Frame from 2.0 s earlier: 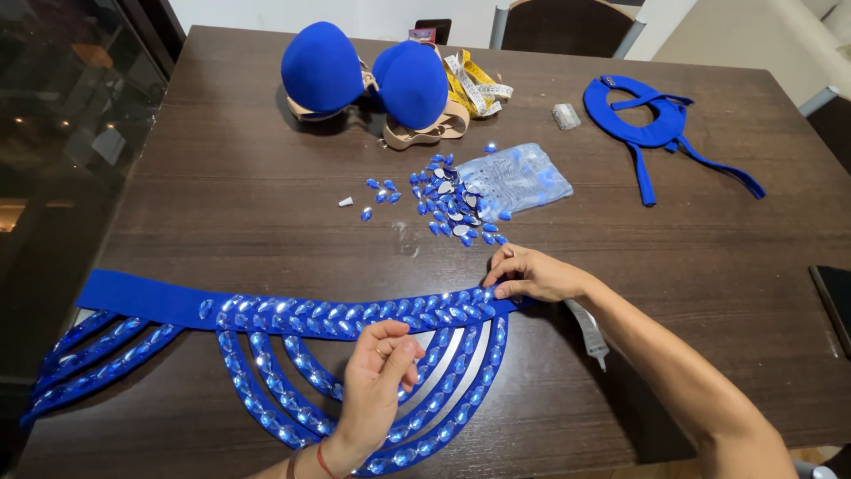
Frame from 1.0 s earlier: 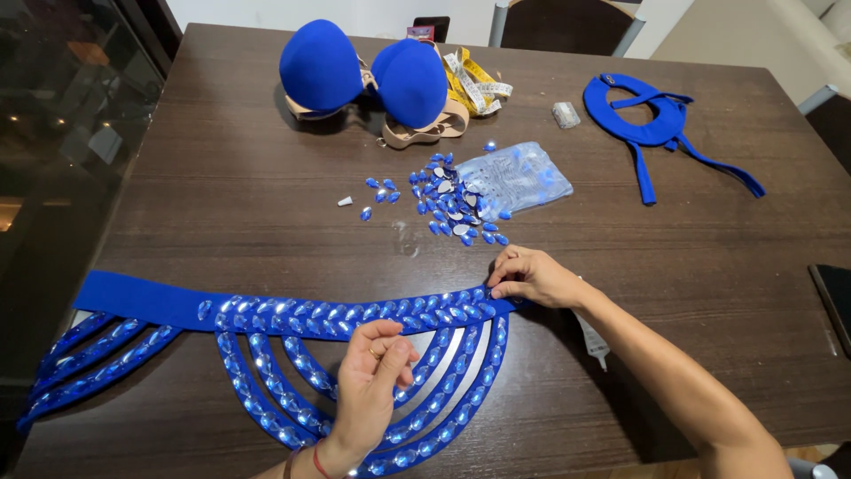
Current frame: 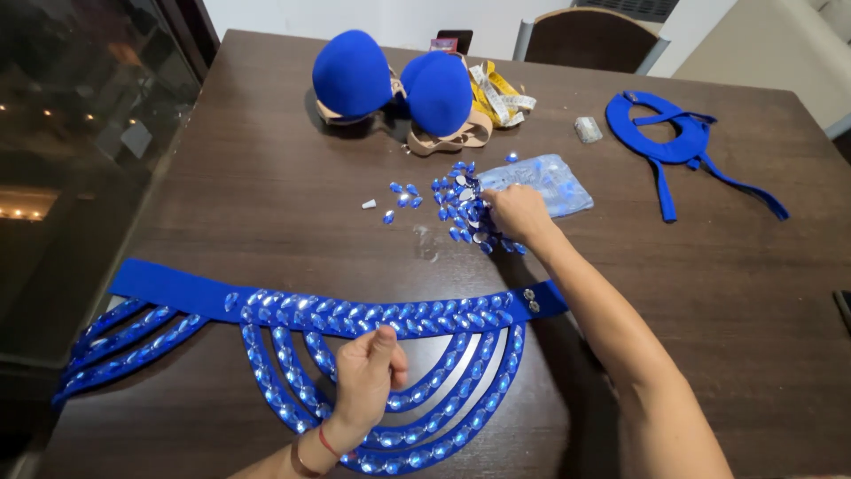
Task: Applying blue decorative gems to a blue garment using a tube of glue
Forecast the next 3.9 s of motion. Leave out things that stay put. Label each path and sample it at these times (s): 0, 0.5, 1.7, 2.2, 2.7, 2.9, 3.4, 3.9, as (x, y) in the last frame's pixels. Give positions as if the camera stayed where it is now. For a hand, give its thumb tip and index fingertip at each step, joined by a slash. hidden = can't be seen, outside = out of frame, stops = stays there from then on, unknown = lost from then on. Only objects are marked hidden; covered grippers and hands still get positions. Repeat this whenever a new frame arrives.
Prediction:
white glue tube: (622, 338) (622, 338) (608, 327) (644, 328) (602, 372) (600, 375) (604, 374) (612, 379)
blue teardrop gem: hidden (513, 297) (471, 346) (501, 337) stops
left hand: (386, 326)/(399, 373) (455, 365)/(437, 365) (473, 361)/(472, 344) (499, 349)/(502, 327) (501, 353)/(503, 332) stops
right hand: (502, 203)/(486, 198) (486, 299)/(483, 291) (605, 343)/(612, 331) (603, 332)/(620, 302) (546, 351)/(554, 338) (546, 358)/(554, 345) (551, 350)/(554, 342) (557, 356)/(565, 348)

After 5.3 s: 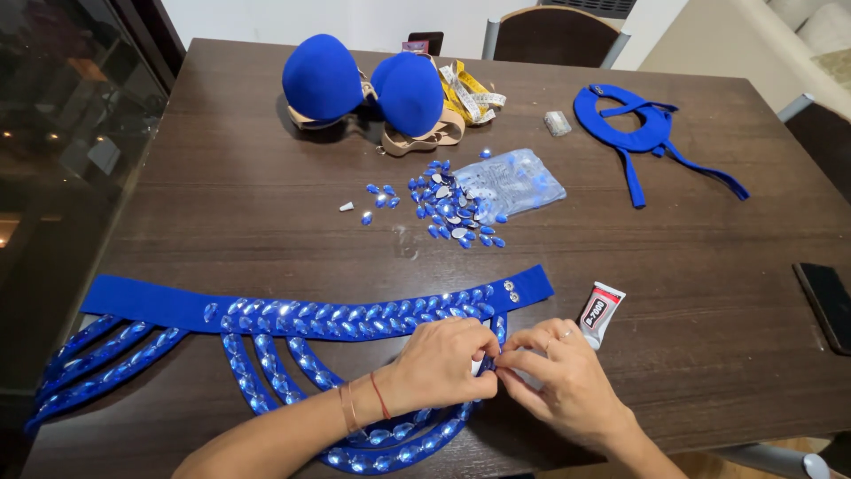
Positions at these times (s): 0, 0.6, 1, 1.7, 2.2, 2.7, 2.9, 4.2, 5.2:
white glue tube: (598, 314) (598, 314) (598, 314) (598, 314) (598, 314) (598, 314) (598, 314) (635, 295) (520, 312)
blue teardrop gem: (488, 363) (486, 371) (491, 369) (512, 309) (497, 306) (497, 308) (497, 308) hidden hidden
left hand: (487, 373)/(492, 356) (481, 382)/(484, 366) (484, 379)/(486, 366) (471, 340)/(474, 306) (440, 332)/(439, 297) (437, 329)/(435, 297) (439, 329)/(435, 298) (437, 184)/(444, 187) (478, 330)/(483, 305)
right hand: (500, 371)/(499, 362) (494, 380)/(497, 373) (501, 373)/(501, 371) (516, 317)/(524, 309) (502, 312)/(504, 307) (501, 312)/(503, 309) (501, 312)/(504, 309) (631, 302)/(624, 287) (519, 309)/(510, 295)

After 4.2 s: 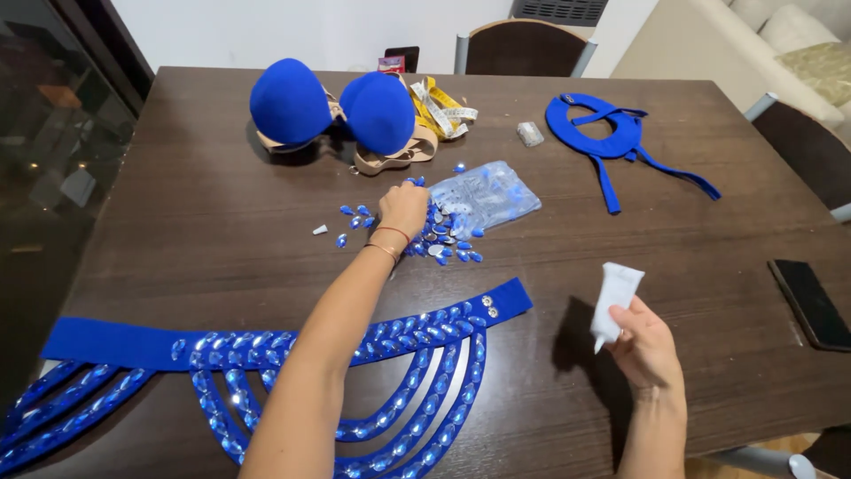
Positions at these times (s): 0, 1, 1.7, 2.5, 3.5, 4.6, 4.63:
white glue tube: (613, 303) (498, 329) (540, 370) (552, 320) (531, 352) stops
left hand: (414, 200)/(422, 202) (458, 349)/(462, 324) (456, 357)/(446, 325) (457, 356)/(438, 319) (459, 362)/(442, 323) stops
right hand: (611, 310)/(603, 295) (499, 325)/(490, 311) (506, 347)/(528, 344) (553, 312)/(557, 290) (546, 340)/(549, 325) (545, 346)/(552, 337) (545, 346)/(553, 336)

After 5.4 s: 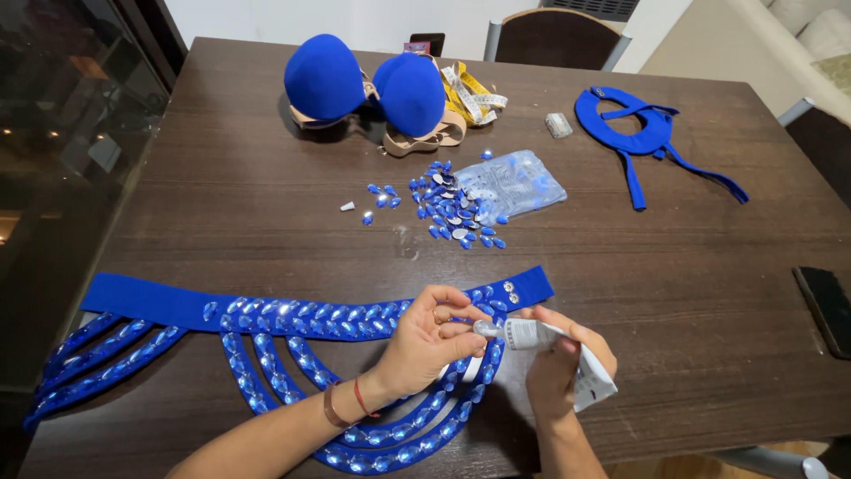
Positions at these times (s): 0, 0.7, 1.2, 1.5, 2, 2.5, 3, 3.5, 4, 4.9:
white glue tube: (560, 349) (607, 329) (616, 316) (606, 300) (575, 357) (556, 355) (555, 355) (623, 314) stops
blue teardrop gem: (483, 329) (480, 326) (485, 329) (486, 331) (482, 328) (482, 328) (483, 329) (479, 323) (491, 347) (522, 308)
left hand: (480, 345)/(463, 307) (477, 339)/(472, 314) (481, 345)/(476, 322) (482, 345)/(477, 323) (481, 343)/(478, 321) (480, 342)/(475, 322) (481, 343)/(476, 323) (477, 338)/(474, 315) (490, 356)/(482, 343) (485, 390)/(470, 317)
right hand: (570, 342)/(549, 328) (618, 311)/(619, 303) (608, 304)/(621, 299) (597, 296)/(588, 268) (556, 335)/(571, 339) (544, 343)/(547, 340) (538, 338)/(545, 337) (596, 300)/(651, 293) (573, 323)/(568, 309) (527, 313)/(527, 299)

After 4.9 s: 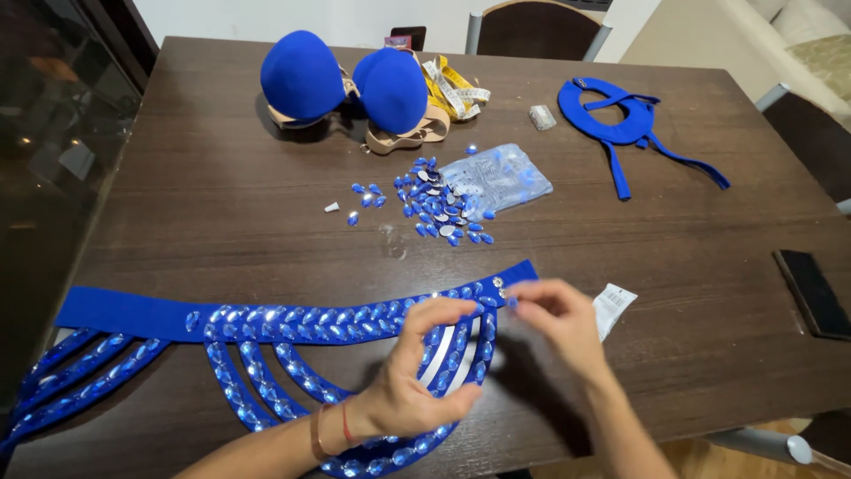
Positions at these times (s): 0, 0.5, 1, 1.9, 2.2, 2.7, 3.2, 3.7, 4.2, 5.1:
blue teardrop gem: (511, 302) (487, 287) (489, 283) (489, 283) (487, 285) (489, 285) hidden hidden hidden hidden
left hand: (474, 387)/(457, 315) (450, 360)/(428, 306) (451, 357)/(427, 307) (452, 355)/(428, 306) (449, 353)/(428, 305) (453, 343)/(439, 297) (486, 292)/(485, 273) (506, 279)/(494, 287) (499, 295)/(496, 289) (501, 295)/(497, 293)
right hand: (515, 307)/(516, 293) (489, 297)/(488, 289) (502, 277)/(489, 274) (511, 272)/(502, 264) (491, 289)/(491, 287) (495, 283)/(494, 282) (508, 311)/(502, 276) (509, 308)/(506, 281) (506, 289)/(505, 279) (508, 285)/(511, 286)

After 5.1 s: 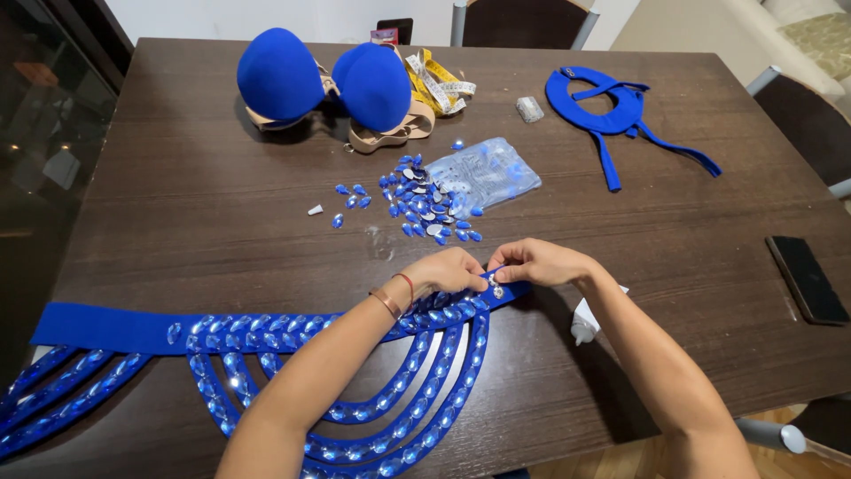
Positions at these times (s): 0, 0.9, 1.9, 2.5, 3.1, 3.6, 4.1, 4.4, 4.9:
left hand: (487, 289)/(483, 287) (486, 288)/(485, 284) (482, 276)/(470, 284) (475, 292)/(471, 270) (470, 290)/(469, 268) (438, 289)/(438, 270) (420, 396)/(416, 344) (468, 363)/(461, 300) (472, 371)/(462, 302)
right hand: (492, 279)/(495, 279) (494, 278)/(498, 279) (495, 279)/(487, 264) (488, 286)/(480, 259) (486, 284)/(479, 256) (503, 290)/(497, 278) (489, 330)/(476, 300) (478, 354)/(470, 292) (474, 372)/(461, 294)

